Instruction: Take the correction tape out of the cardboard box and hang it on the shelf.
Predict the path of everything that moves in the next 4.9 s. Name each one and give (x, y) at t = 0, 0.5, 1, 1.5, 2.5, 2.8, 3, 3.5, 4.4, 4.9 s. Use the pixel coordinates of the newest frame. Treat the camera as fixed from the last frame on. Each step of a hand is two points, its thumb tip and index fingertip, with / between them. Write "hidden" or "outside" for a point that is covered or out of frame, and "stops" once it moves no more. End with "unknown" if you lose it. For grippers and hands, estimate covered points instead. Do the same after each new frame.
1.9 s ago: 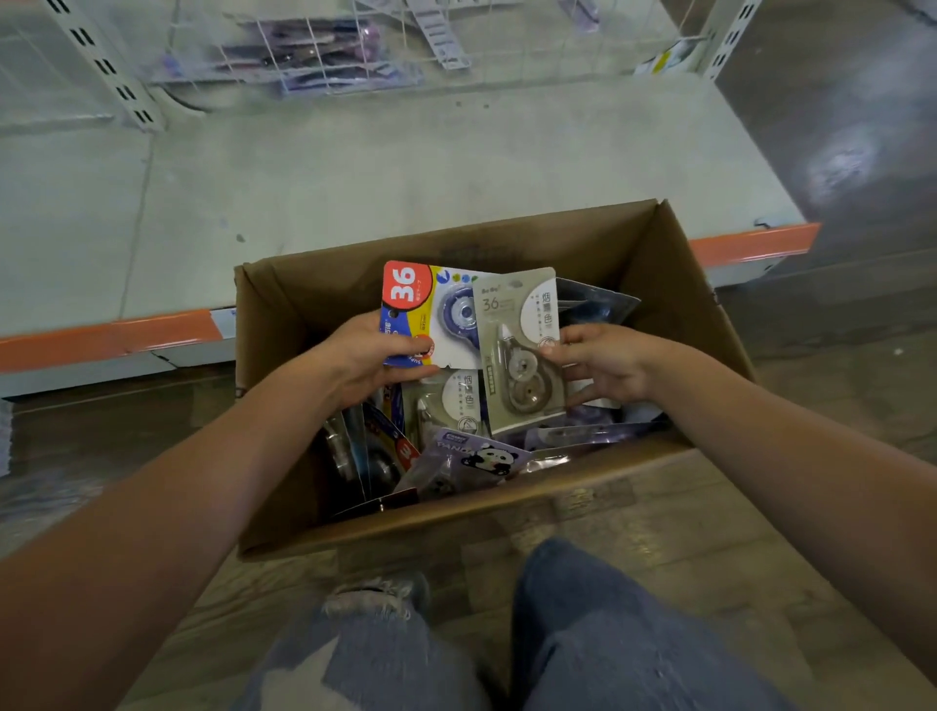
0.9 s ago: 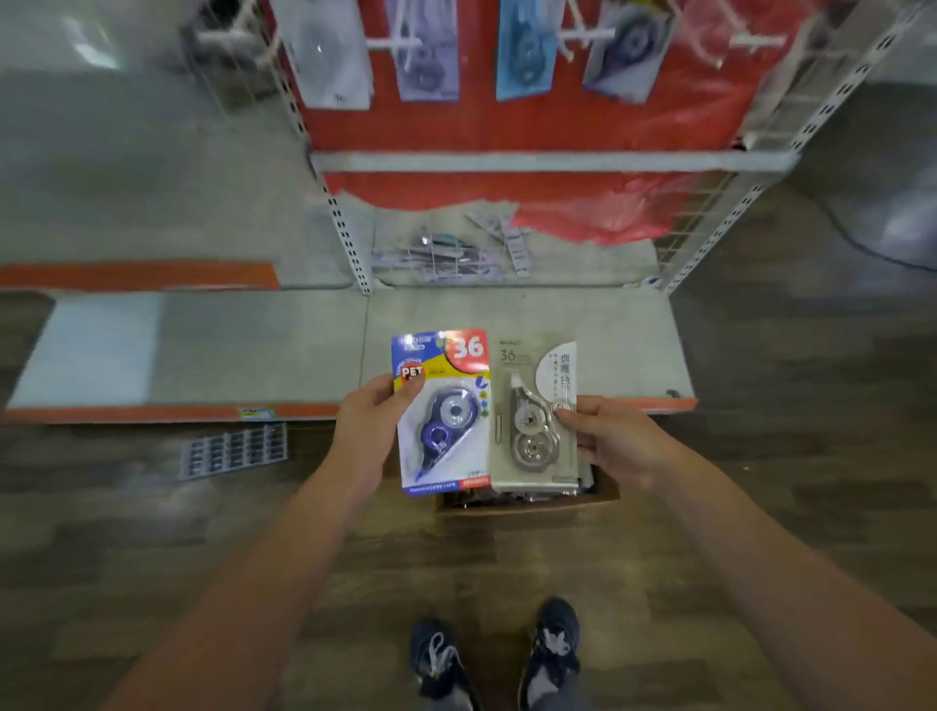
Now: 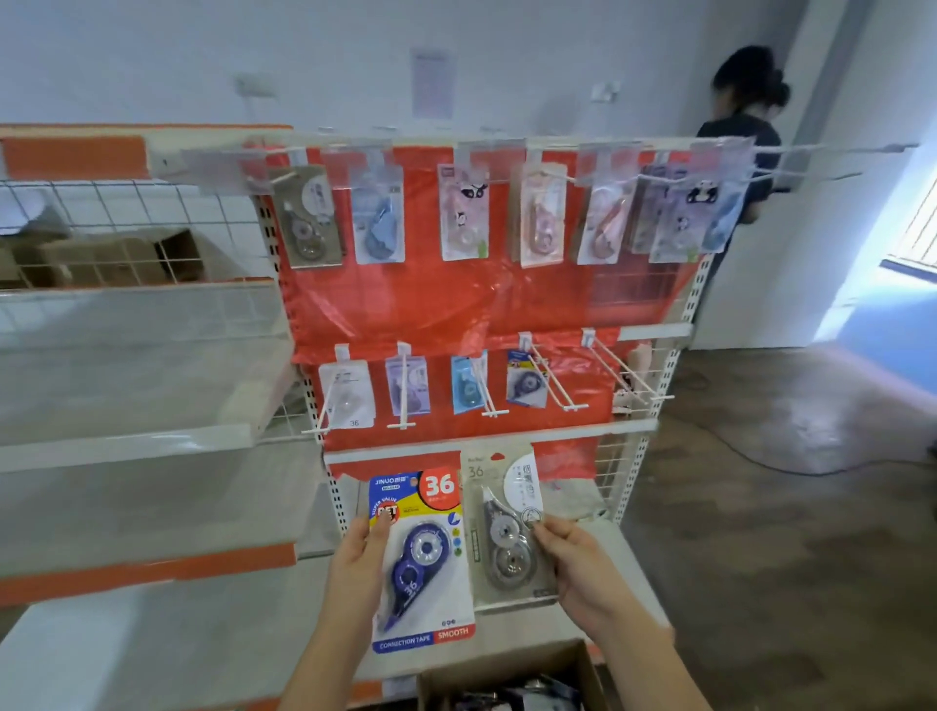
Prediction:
blue correction tape on blue, yellow and white card: (420, 559) (485, 447) (342, 390) (248, 381) (230, 392) (289, 381) (349, 370) (500, 362) (582, 455) (564, 435)
beige correction tape pack: (508, 528) (546, 421) (391, 332) (283, 261) (319, 229) (311, 230) stops
left hand: (393, 511)/(406, 511) (452, 415)/(462, 412) (308, 364)/(322, 366) (218, 356)/(234, 358) (206, 364)/(220, 369) (270, 356)/(281, 354) (332, 342)/(339, 337) (482, 329)/(491, 330) (557, 430)/(563, 434) (540, 422)/(551, 424)
right hand: (527, 529)/(507, 519) (567, 417)/(557, 410) (412, 322)/(403, 314) (300, 254)/(285, 240) (322, 229)/(322, 236) (393, 296)/(392, 296) (479, 308)/(475, 311) (624, 316)/(614, 321) (696, 488)/(686, 498) (650, 529)/(637, 535)

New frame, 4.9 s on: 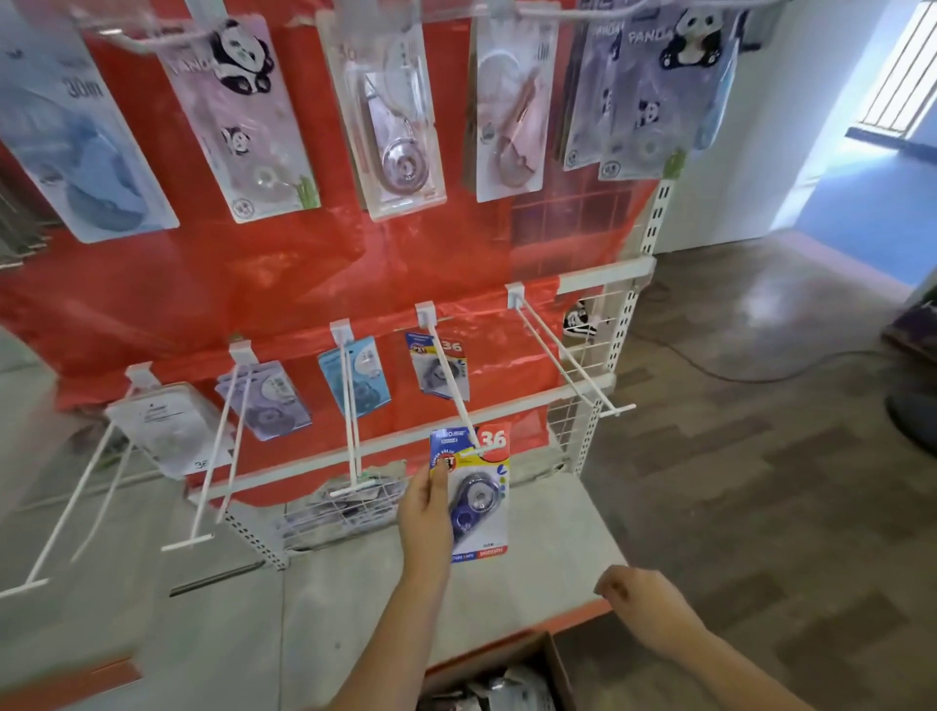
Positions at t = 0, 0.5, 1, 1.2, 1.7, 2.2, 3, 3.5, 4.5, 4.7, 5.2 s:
blue correction tape on blue, yellow and white card: (473, 491) (443, 391) (437, 365) stops
white correction tape pack: hidden hidden hidden (517, 709) (517, 709) (517, 709) outside (509, 706) outside outside outside
left hand: (442, 463)/(457, 467) (416, 376)/(429, 387) (425, 391)/(423, 394) (443, 472)/(437, 461) outside/(430, 710) outside/(441, 710) outside outside outside/(447, 710) outside/(440, 706) outside

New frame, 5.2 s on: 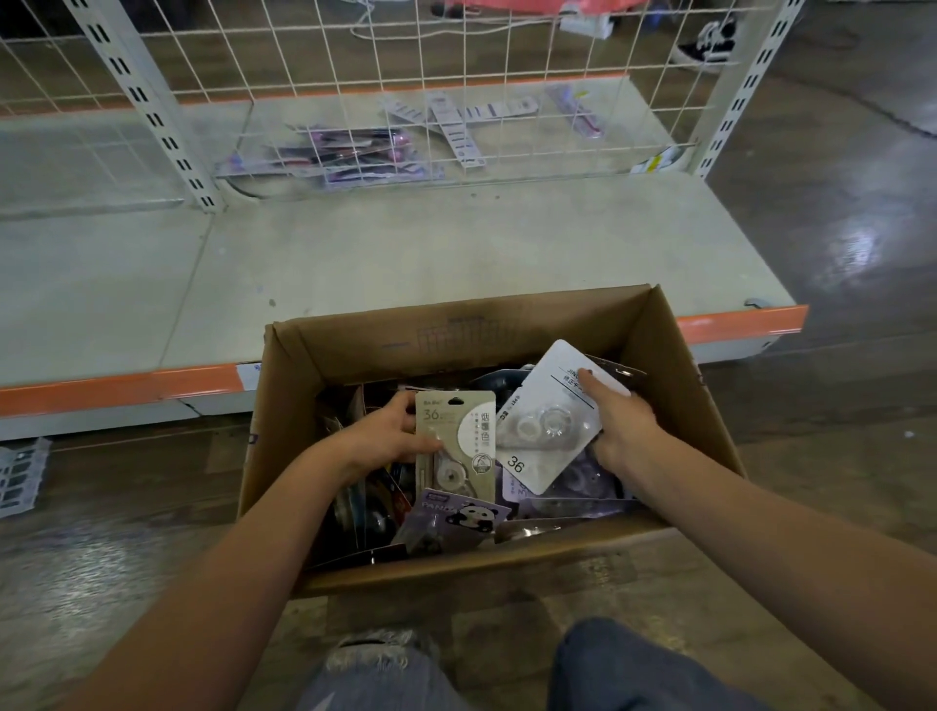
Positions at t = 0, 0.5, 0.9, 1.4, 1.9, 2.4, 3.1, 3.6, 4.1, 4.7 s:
beige correction tape pack: (455, 447) (472, 456) (453, 415) (346, 313) hidden hidden hidden hidden hidden hidden
white correction tape pack: (553, 416) (517, 385) (543, 327) (561, 191) hidden hidden hidden hidden hidden hidden
left hand: (440, 444)/(437, 402) (458, 463)/(466, 449) (458, 413)/(455, 403) (305, 237)/(357, 286) unknown
right hand: (567, 374)/(576, 378) (510, 387)/(526, 366) (538, 339)/(542, 314) (556, 177)/(524, 197) unknown

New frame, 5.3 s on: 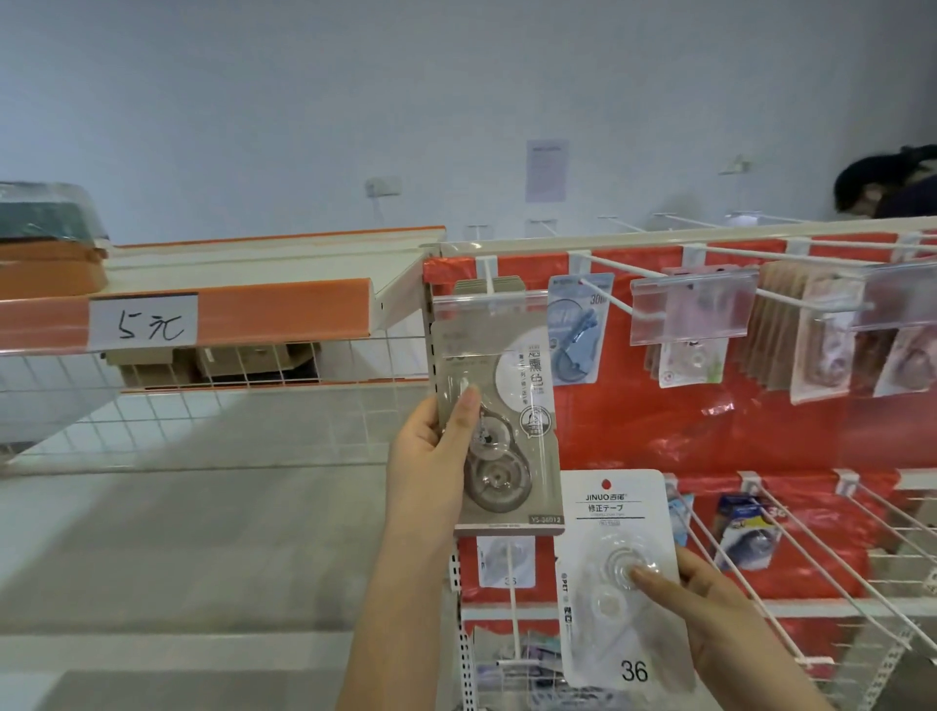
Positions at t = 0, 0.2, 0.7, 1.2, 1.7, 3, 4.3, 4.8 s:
beige correction tape pack: (498, 421) (498, 422) (493, 418) (498, 412) (491, 360) (492, 346) stops
white correction tape pack: (622, 581) (607, 587) (610, 598) (625, 604) (653, 601) (617, 525) outside (515, 607)
left hand: (483, 391)/(495, 398) (486, 382)/(495, 391) (482, 397)/(486, 388) (484, 383)/(492, 387) (471, 357)/(474, 370) (508, 492)/(489, 486) outside outside
right hand: (647, 632)/(604, 558) (635, 647)/(591, 570) (627, 635)/(593, 566) (652, 653)/(609, 579) (658, 622)/(632, 567) (628, 527)/(624, 506) outside/(526, 707) (520, 597)/(529, 620)

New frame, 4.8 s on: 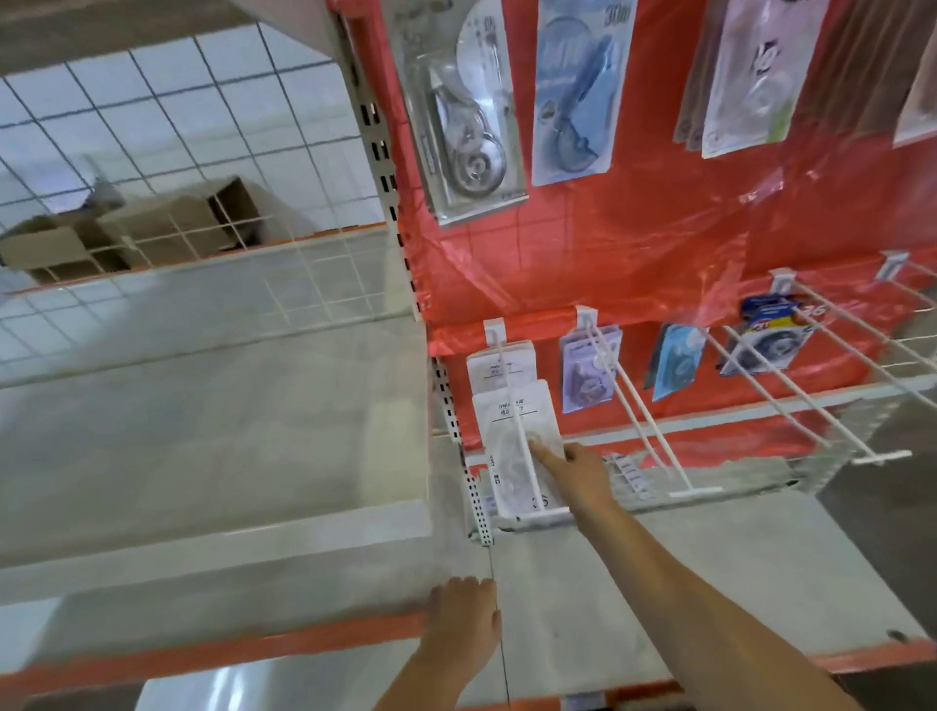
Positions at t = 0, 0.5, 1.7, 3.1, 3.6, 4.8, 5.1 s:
white correction tape pack: (523, 449) (504, 391) stops
left hand: (492, 599)/(486, 589) (519, 600)/(507, 585) outside outside outside outside outside
right hand: (528, 439)/(539, 459) (533, 460)/(551, 452) outside outside outside outside outside

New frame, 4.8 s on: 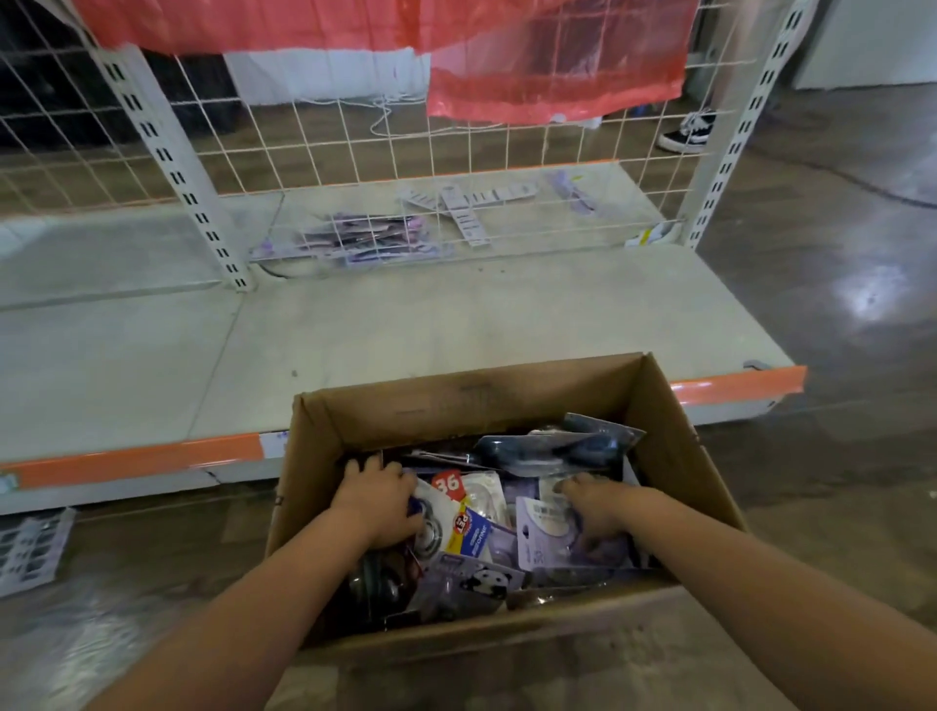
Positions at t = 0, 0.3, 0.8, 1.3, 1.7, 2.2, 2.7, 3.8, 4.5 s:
black correction tape on blue, yellow and white card: (442, 528) (464, 536) (440, 544) (461, 444) (411, 428) hidden hidden hidden hidden
purple correction tape pack: (564, 535) (566, 537) (543, 545) (550, 454) (552, 404) hidden hidden hidden hidden
left hand: (424, 514)/(410, 477) (432, 538)/(448, 481) (415, 536)/(431, 510) (456, 443)/(466, 431) (410, 400)/(420, 399) unknown
right hand: (571, 544)/(552, 481) (590, 547)/(559, 497) (568, 549)/(549, 528) (537, 470)/(525, 451) (541, 426)/(523, 407) unknown

